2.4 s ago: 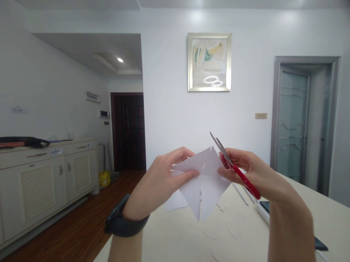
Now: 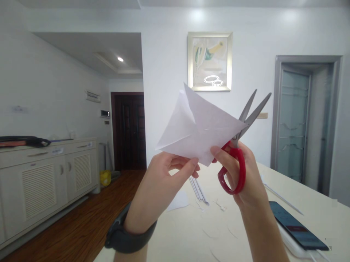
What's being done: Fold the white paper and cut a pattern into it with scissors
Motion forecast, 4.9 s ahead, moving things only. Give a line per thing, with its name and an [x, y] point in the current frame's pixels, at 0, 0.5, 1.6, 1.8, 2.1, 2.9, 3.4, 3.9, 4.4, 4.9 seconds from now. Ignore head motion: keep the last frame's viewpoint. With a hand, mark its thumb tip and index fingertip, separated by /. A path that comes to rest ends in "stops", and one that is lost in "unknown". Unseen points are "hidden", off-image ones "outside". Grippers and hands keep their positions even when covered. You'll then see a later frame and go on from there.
white creased paper square: [199, 130] [201, 128] [199, 128] [199, 128] [200, 128] [199, 129] [187, 126] [172, 116] [184, 116] [182, 114]
red-handled scissors: [234, 146] [236, 146] [238, 143] [239, 143] [239, 143] [238, 142] [237, 145] [212, 178] [206, 178] [207, 177]
left hand: [198, 161]/[199, 167] [199, 159]/[200, 164] [196, 157]/[194, 172] [194, 158]/[194, 172] [194, 158]/[195, 173] [194, 158]/[193, 171] [183, 152]/[183, 166] [178, 146]/[181, 157] [186, 149]/[185, 166] [184, 149]/[187, 162]
right hand: [211, 147]/[214, 150] [216, 148]/[218, 155] [231, 147]/[223, 157] [228, 145]/[222, 156] [218, 146]/[223, 156] [223, 146]/[220, 155] [219, 145]/[215, 150] [202, 190]/[197, 181] [199, 194]/[183, 179] [202, 192]/[184, 183]

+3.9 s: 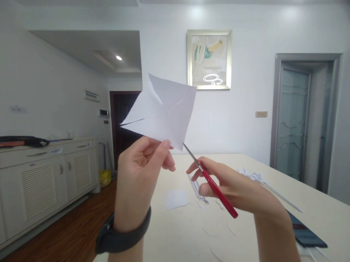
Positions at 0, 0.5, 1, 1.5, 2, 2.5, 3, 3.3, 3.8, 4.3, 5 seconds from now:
white creased paper square: [164, 112] [175, 112] [173, 110] [172, 109] [171, 109] [170, 111] [172, 110] [176, 110] [172, 110] stops
red-handled scissors: [206, 175] [199, 175] [200, 174] [197, 173] [198, 172] [199, 172] [197, 172] [194, 174] [193, 173] stops
left hand: [170, 143]/[172, 154] [177, 146]/[176, 163] [175, 146]/[178, 158] [176, 147]/[178, 160] [177, 146]/[179, 159] [176, 146]/[178, 160] [176, 147]/[175, 163] stops
right hand: [195, 187]/[190, 179] [190, 190]/[175, 177] [193, 189]/[177, 180] [192, 184]/[177, 180] [197, 181]/[176, 178] [195, 182]/[177, 182] [194, 179]/[176, 187] [187, 182]/[176, 191] [185, 183]/[180, 189] [184, 176]/[177, 187] [184, 175]/[179, 188]

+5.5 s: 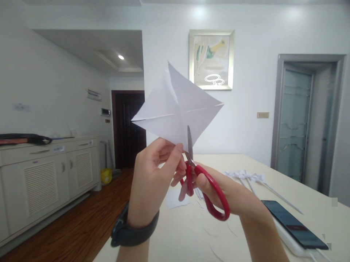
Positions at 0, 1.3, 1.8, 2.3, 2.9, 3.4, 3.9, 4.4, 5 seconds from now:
white creased paper square: [179, 111] [178, 112] [178, 111] [178, 110] [180, 111] [181, 113] [180, 115] [180, 118] [177, 121]
left hand: [183, 148]/[180, 163] [184, 148]/[181, 163] [184, 148]/[180, 164] [184, 149]/[182, 164] [184, 149]/[181, 165] [184, 150]/[181, 165] [184, 151]/[182, 168] [184, 150]/[180, 170] [182, 146]/[183, 173]
right hand: [192, 173]/[187, 186] [193, 174]/[189, 183] [193, 173]/[186, 184] [193, 174]/[181, 183] [192, 171]/[186, 185] [191, 171]/[184, 184] [191, 170]/[183, 183] [189, 173]/[184, 188] [192, 172]/[197, 190]

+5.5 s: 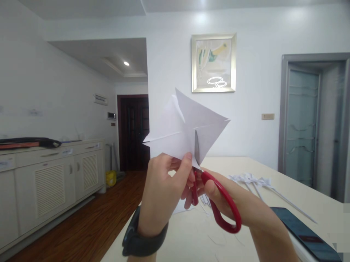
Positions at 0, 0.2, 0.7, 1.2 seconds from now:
right hand: [198, 182]/[197, 197] [200, 179]/[198, 198] [200, 180]/[197, 198] [201, 190]/[206, 204]

